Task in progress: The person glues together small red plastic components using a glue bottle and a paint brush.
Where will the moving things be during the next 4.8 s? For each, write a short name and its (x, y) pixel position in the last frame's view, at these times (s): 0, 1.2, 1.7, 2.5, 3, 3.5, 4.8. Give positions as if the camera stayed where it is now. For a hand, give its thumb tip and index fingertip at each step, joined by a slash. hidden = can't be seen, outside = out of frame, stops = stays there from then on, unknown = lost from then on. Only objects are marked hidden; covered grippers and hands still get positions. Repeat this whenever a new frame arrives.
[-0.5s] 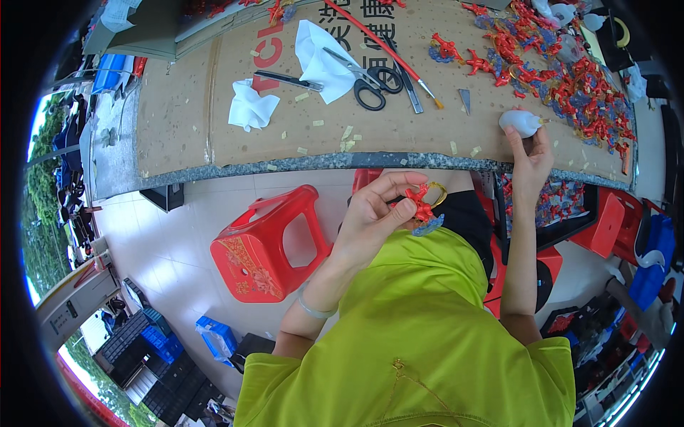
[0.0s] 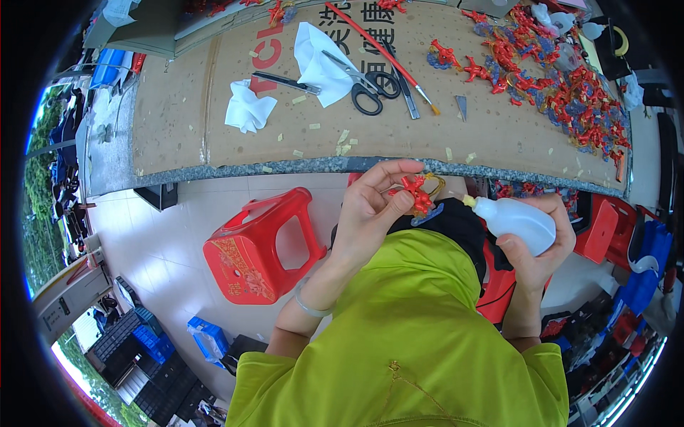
white plastic glue bottle: (518, 223) (495, 234) (533, 137) (525, 134) stops
red plastic figurine with gold ring and blue base: (420, 197) (424, 202) (423, 199) (424, 203) (424, 202) (424, 203) (433, 208)
left hand: (414, 192)/(416, 166) (418, 199)/(420, 173) (409, 191)/(418, 173) (420, 201)/(426, 189) (421, 199)/(425, 187) (421, 199)/(425, 188) (428, 207)/(432, 195)
right hand: (498, 237)/(520, 203) (477, 237)/(503, 210) (522, 137)/(527, 120) (448, 199)/(454, 194) (448, 200)/(450, 196) (448, 200)/(449, 195) (454, 205)/(458, 202)

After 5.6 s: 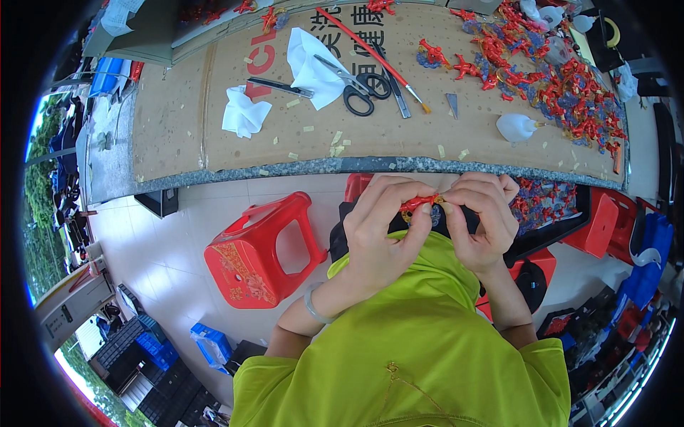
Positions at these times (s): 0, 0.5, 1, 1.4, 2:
left hand: (420, 207)/(424, 190) (416, 205)/(415, 185) (415, 200)/(412, 183) (417, 201)/(416, 184) (414, 202)/(420, 181)
right hand: (448, 200)/(452, 197) (450, 195)/(456, 190) (436, 210)/(443, 173) (433, 217)/(430, 175) (422, 212)/(427, 183)

